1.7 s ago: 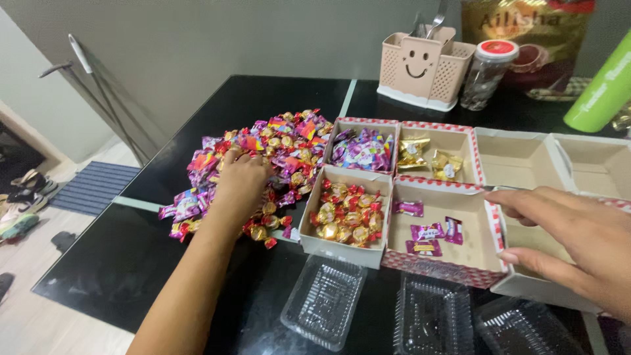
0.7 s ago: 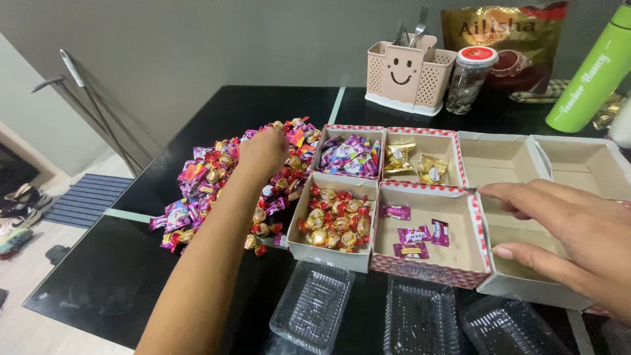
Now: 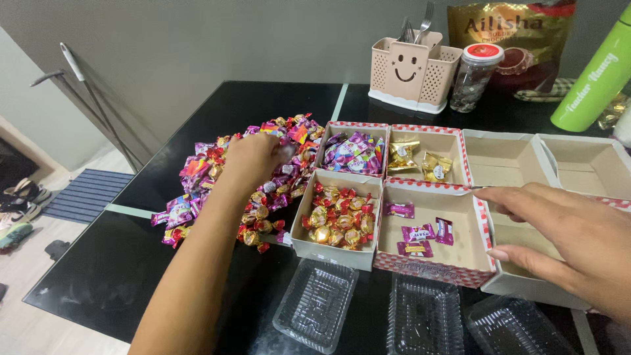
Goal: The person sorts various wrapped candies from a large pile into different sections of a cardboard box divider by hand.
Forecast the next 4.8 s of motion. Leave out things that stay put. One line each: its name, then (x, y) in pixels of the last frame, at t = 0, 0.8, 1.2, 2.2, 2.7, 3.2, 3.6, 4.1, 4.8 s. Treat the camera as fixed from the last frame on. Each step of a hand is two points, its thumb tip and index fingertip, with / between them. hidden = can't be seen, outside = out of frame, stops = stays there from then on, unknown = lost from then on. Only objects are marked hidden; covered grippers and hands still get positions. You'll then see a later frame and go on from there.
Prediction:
purple candy packet: (285, 151) (338, 143) (366, 139) stops
gold candy with red ends: hidden hidden hidden hidden hidden (290, 173) (353, 205) (382, 214) (381, 214)
small magenta candy: hidden hidden hidden hidden hidden hidden (338, 210) (359, 228) hidden
left hand: (287, 155)/(276, 157) (368, 147)/(368, 143) (289, 167)/(293, 150) (330, 198)/(344, 181) (294, 199)/(297, 187) (289, 178)/(286, 166) (347, 215)/(352, 201) (352, 225)/(359, 205) (374, 228)/(381, 202)
right hand: (491, 251)/(480, 191) (499, 254)/(480, 193) (488, 251)/(475, 192) (488, 252)/(480, 192) (437, 304)/(426, 255) (362, 254)/(358, 213) (356, 216)/(354, 175) (379, 199)/(381, 193) (381, 209)/(387, 201)

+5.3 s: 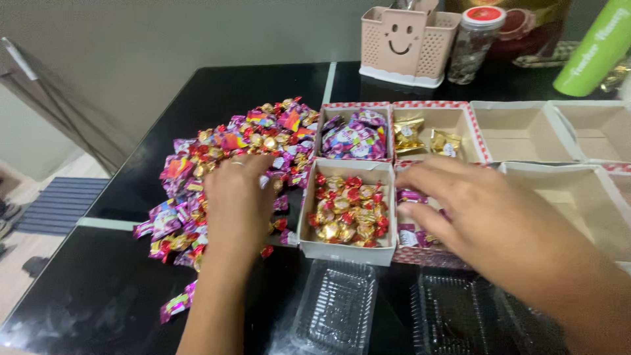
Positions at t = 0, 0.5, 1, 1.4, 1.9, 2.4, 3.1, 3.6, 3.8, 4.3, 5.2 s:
purple and blue candy packet: hidden hidden hidden hidden (247, 187) (253, 165) (332, 187) (306, 179) (298, 171) (319, 181) (348, 99)
small magenta and white candy: hidden hidden hidden hidden hidden (283, 162) (383, 180) (381, 152) (382, 163) (435, 222) hidden
gold candy with red ends: hidden hidden hidden hidden hidden (276, 175) (367, 199) (347, 206) hidden hidden hidden
left hand: (277, 183)/(277, 166) (280, 197)/(278, 190) (151, 173)/(128, 158) (192, 178)/(192, 179) (247, 189)/(248, 188) (255, 174)/(260, 167) (340, 206)/(340, 186) (315, 190)/(313, 175) (306, 182)/(304, 172) (323, 192)/(320, 169) (220, 155)/(219, 149)
right hand: (404, 211)/(405, 187) (376, 247)/(362, 214) (220, 210)/(194, 185) (212, 189)/(201, 178) (262, 189)/(261, 176) (278, 171)/(276, 157) (385, 192)/(378, 194) (383, 166)/(382, 157) (377, 169)/(378, 155) (434, 187)/(433, 162) (363, 94)/(363, 83)

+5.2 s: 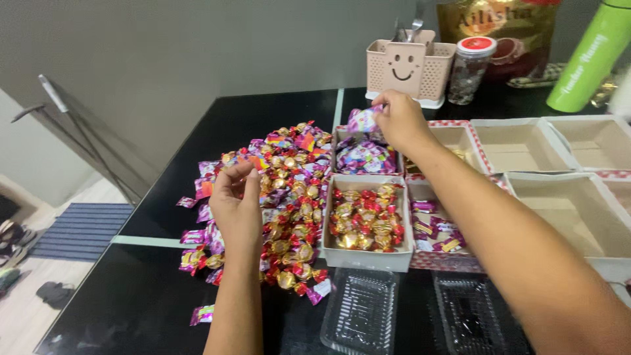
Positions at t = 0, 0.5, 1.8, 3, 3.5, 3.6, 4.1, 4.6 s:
orange and purple candy packet: hidden hidden hidden (272, 198) (352, 142) (366, 132) (349, 132) (350, 134)
left hand: (256, 171)/(254, 165) (223, 167)/(222, 164) (234, 175)/(233, 172) (244, 175)/(243, 171) (243, 174)/(241, 171) (243, 174)/(241, 172) (259, 197)/(256, 194) (268, 215)/(269, 205)
right hand: (376, 116)/(376, 106) (334, 128)/(329, 116) (290, 199)/(280, 195) (285, 211)/(279, 193) (389, 139)/(388, 127) (389, 141)/(386, 136) (370, 143)/(374, 129) (322, 195)/(326, 174)

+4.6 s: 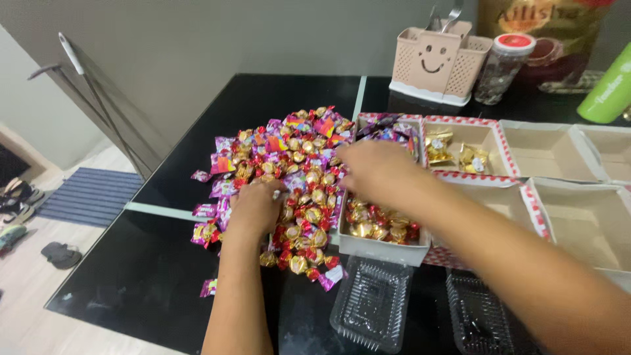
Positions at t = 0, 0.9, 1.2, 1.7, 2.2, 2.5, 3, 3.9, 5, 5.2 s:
purple candy packet: hidden (287, 164) (314, 163) (375, 146) (375, 146) (375, 146) hidden hidden hidden hidden
left hand: (283, 199)/(284, 189) (285, 169)/(276, 170) (297, 161)/(288, 160) (284, 159)/(280, 160) (275, 165)/(271, 161) (278, 168)/(273, 166) (294, 184)/(285, 180) (274, 182)/(270, 180) (292, 191)/(285, 186) (287, 184)/(280, 178)
right hand: (343, 184)/(348, 163) (288, 180)/(284, 156) (305, 175)/(306, 163) (379, 131)/(384, 107) (313, 216)/(303, 202) (313, 208)/(300, 198) (371, 211)/(359, 194) (315, 195)/(305, 188) (300, 190)/(292, 183) (300, 175)/(294, 170)

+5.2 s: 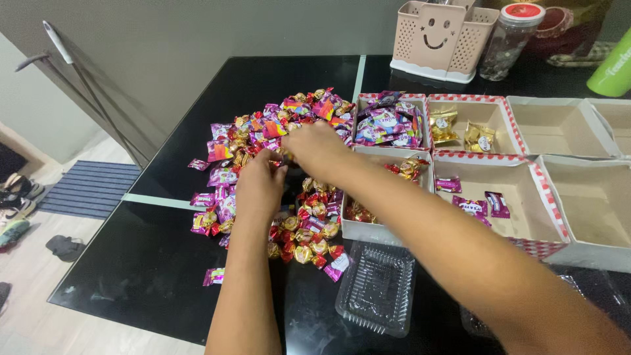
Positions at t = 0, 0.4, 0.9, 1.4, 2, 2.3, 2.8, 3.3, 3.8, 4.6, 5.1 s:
dark purple candy packet: hidden (366, 92) (369, 110) stops
gold candy with red ends: hidden hidden hidden hidden (311, 170) (320, 155) (398, 177) (408, 208) hidden hidden hidden
gold candy with red ends: hidden hidden hidden hidden hidden hidden hidden hidden hidden (320, 151) (375, 137)
left hand: (285, 167)/(278, 161) (287, 168)/(278, 158) (283, 142)/(275, 136) (293, 150)/(291, 146) (319, 179)/(311, 163) (329, 163)/(319, 141) (380, 184)/(372, 165) (304, 140)/(302, 136) (256, 140)/(255, 141) (284, 150)/(284, 146) (295, 153)/(294, 149)
right hand: (299, 158)/(292, 153) (378, 94)/(376, 87) (313, 153)/(306, 123) (383, 144)/(383, 130) (382, 164)/(381, 146) (340, 158)/(341, 134) (387, 161)/(384, 154) (397, 186)/(394, 167) (299, 189)/(293, 153) (306, 155)/(303, 147) (363, 149)/(360, 138)

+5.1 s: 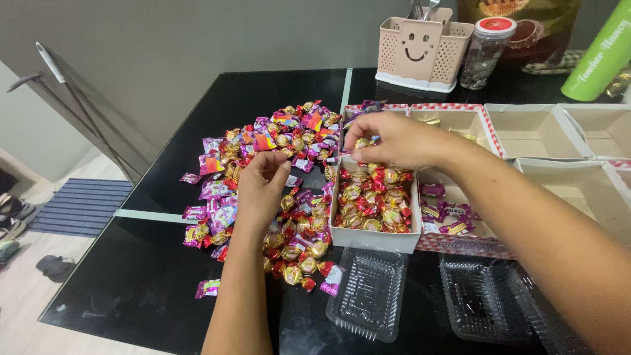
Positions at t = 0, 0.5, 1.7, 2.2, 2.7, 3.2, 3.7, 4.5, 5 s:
gold candy with red ends: (364, 147) (383, 147) hidden hidden hidden hidden hidden hidden hidden
small magenta and white candy: (293, 181) (293, 181) hidden (293, 193) (322, 161) hidden hidden hidden hidden
left hand: (288, 164)/(287, 160) (289, 165)/(287, 161) (292, 192)/(289, 189) (295, 195)/(290, 184) (322, 165)/(318, 152) (562, 207)/(589, 193) (598, 267)/(612, 253) (611, 236)/(629, 226) (262, 152)/(272, 128)
right hand: (353, 158)/(350, 149) (378, 151)/(368, 146) (311, 172)/(294, 169) (308, 152)/(306, 149) (475, 179)/(473, 161) (343, 316)/(334, 295) outside/(348, 332) outside (522, 283)/(495, 225)

